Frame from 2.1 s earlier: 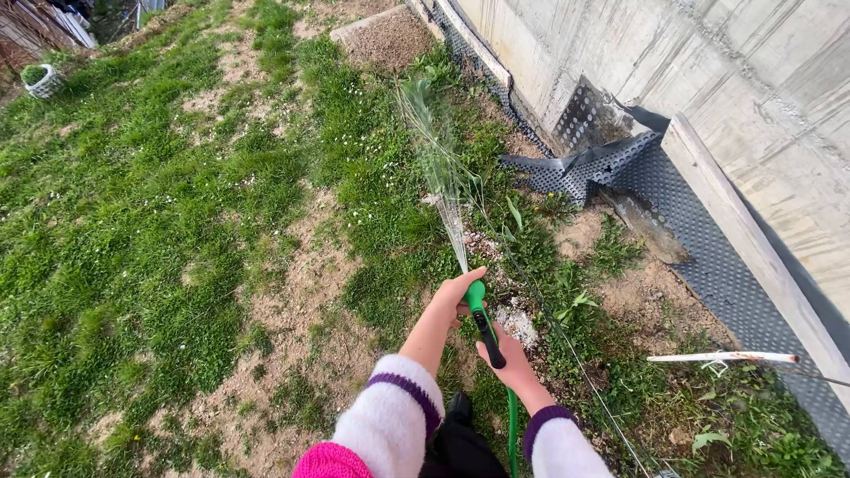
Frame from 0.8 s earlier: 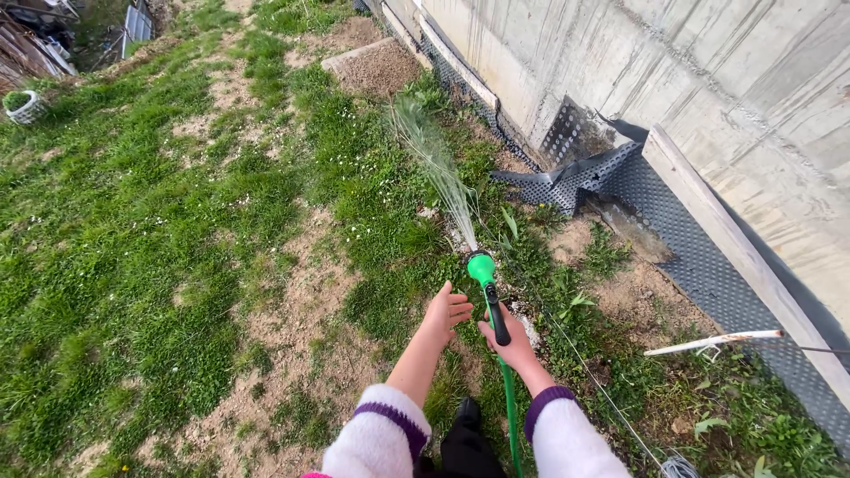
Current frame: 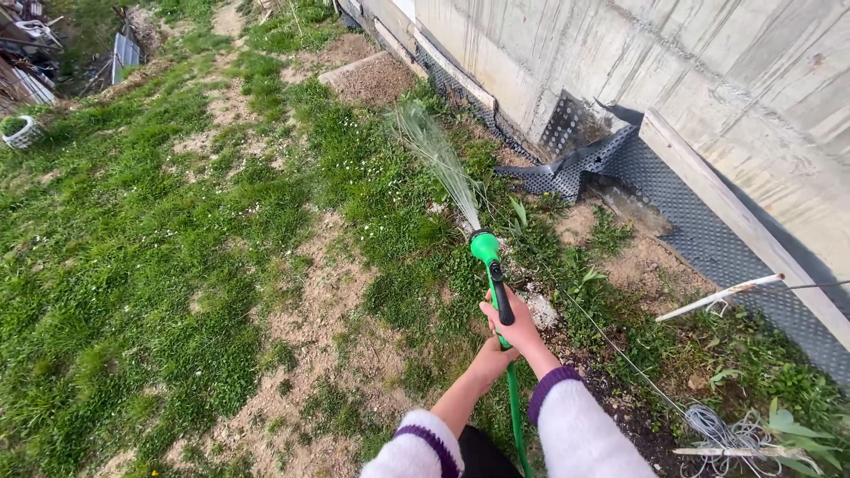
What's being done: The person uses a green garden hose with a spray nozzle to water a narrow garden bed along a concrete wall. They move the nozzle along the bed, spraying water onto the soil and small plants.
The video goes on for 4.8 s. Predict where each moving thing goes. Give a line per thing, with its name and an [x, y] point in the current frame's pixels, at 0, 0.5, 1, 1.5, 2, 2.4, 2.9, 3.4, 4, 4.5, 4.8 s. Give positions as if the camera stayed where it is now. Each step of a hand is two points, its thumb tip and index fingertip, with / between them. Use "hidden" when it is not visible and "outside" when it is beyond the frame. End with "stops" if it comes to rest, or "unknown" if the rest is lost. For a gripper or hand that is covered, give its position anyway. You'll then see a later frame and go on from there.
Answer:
green garden hose with spray nozzle: [494, 271] [501, 272] [512, 275] [515, 265] [513, 268] [518, 271] [526, 275] [523, 276] stops
left hand: [525, 350]/[525, 349] [526, 347]/[533, 349] [540, 356]/[543, 356] [537, 364]/[531, 367] [536, 364]/[531, 369] [535, 363]/[531, 368] [516, 311]/[518, 312] [495, 246]/[521, 261] stops
right hand: [481, 305]/[486, 301] [486, 309]/[500, 310] [499, 311]/[511, 313] [504, 303]/[516, 312] [502, 305]/[516, 316] [508, 305]/[520, 322] [517, 308]/[525, 325] [514, 309]/[523, 325] stops

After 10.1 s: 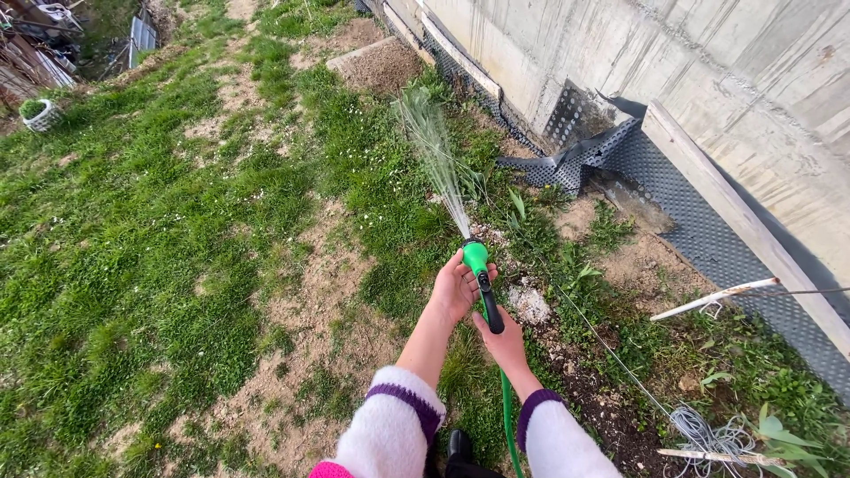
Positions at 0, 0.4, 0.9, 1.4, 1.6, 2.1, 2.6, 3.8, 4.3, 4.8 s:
green garden hose with spray nozzle: [482, 280] [482, 280] [483, 279] [480, 281] [477, 284] [482, 292] [478, 292] [460, 270] [464, 281] [472, 295]
left hand: [461, 247]/[483, 262] [460, 248]/[482, 263] [462, 246]/[483, 260] [457, 250]/[482, 264] [456, 253]/[480, 267] [463, 262]/[486, 279] [457, 263]/[480, 278] [436, 238]/[460, 253] [442, 250]/[465, 266] [452, 263]/[475, 279]
right hand: [470, 314]/[480, 326] [467, 315]/[481, 329] [470, 314]/[493, 310] [468, 317]/[492, 313] [467, 319]/[491, 316] [471, 329]/[494, 327] [468, 328]/[491, 327] [450, 306]/[474, 303] [453, 317]/[477, 314] [462, 330]/[485, 328]

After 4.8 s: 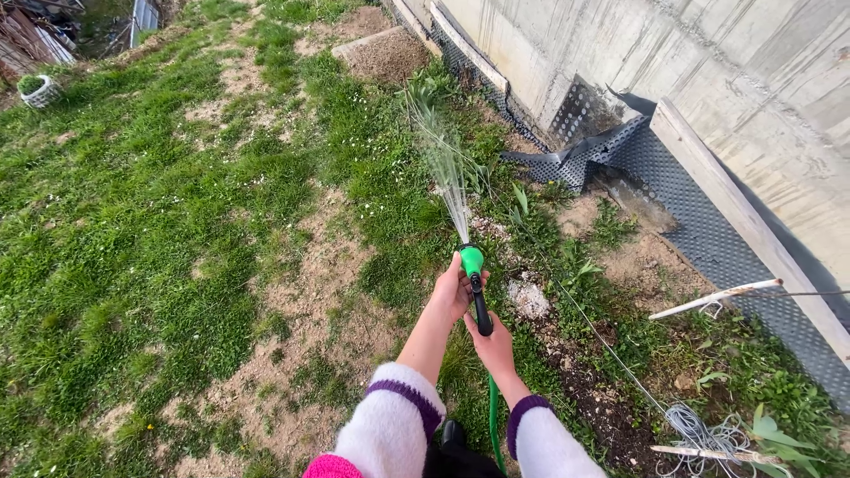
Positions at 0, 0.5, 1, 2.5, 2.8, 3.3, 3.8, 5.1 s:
green garden hose with spray nozzle: [475, 283] [483, 292] [475, 282] [463, 271] [466, 278] [476, 290] [478, 293] [393, 220]
left hand: [456, 250]/[478, 267] [464, 260]/[486, 277] [457, 249]/[478, 266] [441, 238]/[465, 253] [444, 246]/[468, 261] [456, 257]/[477, 274] [459, 259]/[480, 276] [374, 190]/[396, 206]
right hand: [464, 317]/[487, 317] [467, 326]/[489, 328] [463, 317]/[485, 317] [452, 304]/[473, 303] [454, 314]/[475, 312] [459, 327]/[480, 326] [463, 325]/[485, 325] [378, 247]/[407, 253]

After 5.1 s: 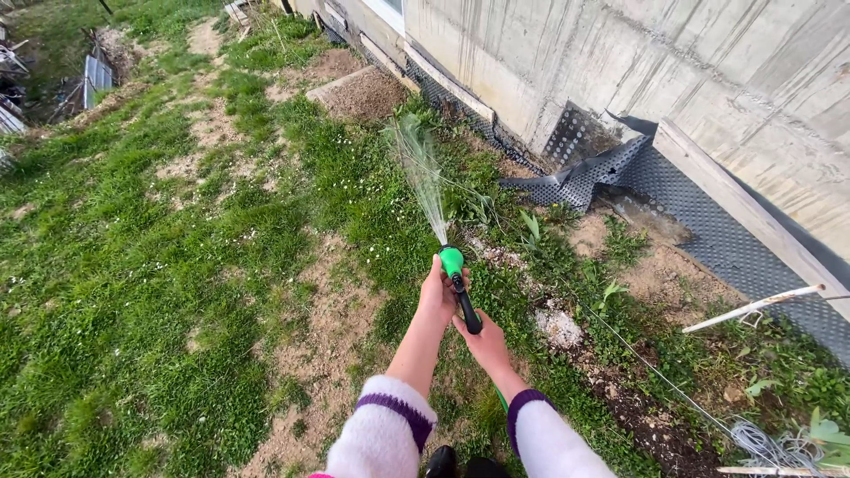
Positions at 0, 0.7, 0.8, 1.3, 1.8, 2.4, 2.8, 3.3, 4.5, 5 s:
green garden hose with spray nozzle: [458, 283] [481, 288] [484, 290] [500, 298] [498, 295] [481, 276] [475, 268] [479, 276] [490, 295] [486, 288]
left hand: [435, 254]/[457, 266] [458, 261]/[479, 274] [462, 263]/[483, 276] [478, 270]/[498, 284] [477, 267]/[497, 281] [459, 246]/[480, 260] [453, 240]/[474, 254] [459, 248]/[478, 261] [470, 265]/[490, 281] [466, 259]/[486, 275]
right hand: [453, 316]/[475, 315] [472, 321]/[495, 319] [476, 323]/[498, 321] [494, 331]/[510, 332] [492, 329]/[509, 329] [471, 312]/[489, 310] [468, 302]/[486, 301] [470, 310]/[488, 309] [477, 327]/[495, 330] [473, 321]/[492, 322]

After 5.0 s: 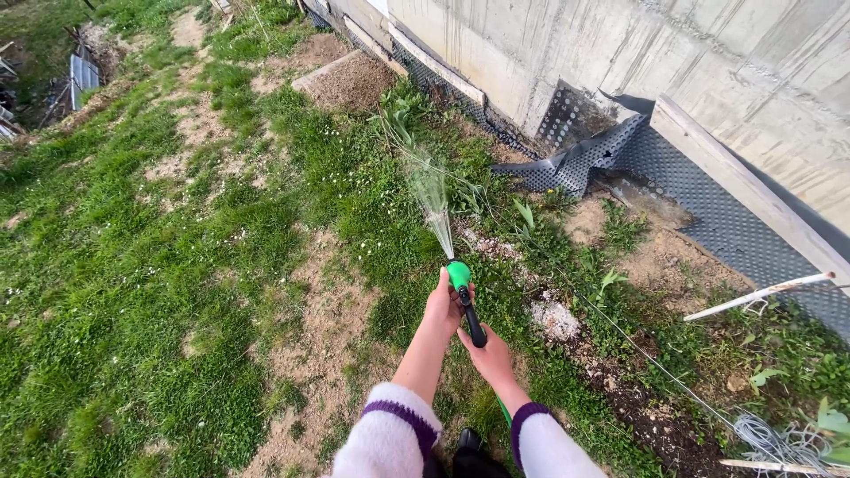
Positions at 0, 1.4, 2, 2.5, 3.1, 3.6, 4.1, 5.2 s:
green garden hose with spray nozzle: [465, 296] [482, 307] [508, 323] [509, 325] [463, 299] [428, 283] [439, 285] [427, 283]
left hand: [442, 267]/[464, 282] [459, 276]/[482, 292] [496, 294]/[514, 307] [494, 284]/[518, 300] [454, 262]/[471, 277] [417, 249]/[440, 264] [434, 254]/[448, 267] [422, 253]/[435, 273]
right hand: [451, 333]/[474, 330] [468, 341]/[490, 339] [497, 357]/[504, 359] [500, 359]/[507, 366] [454, 327]/[462, 339] [422, 310]/[432, 319] [431, 312]/[442, 324] [417, 307]/[430, 316]

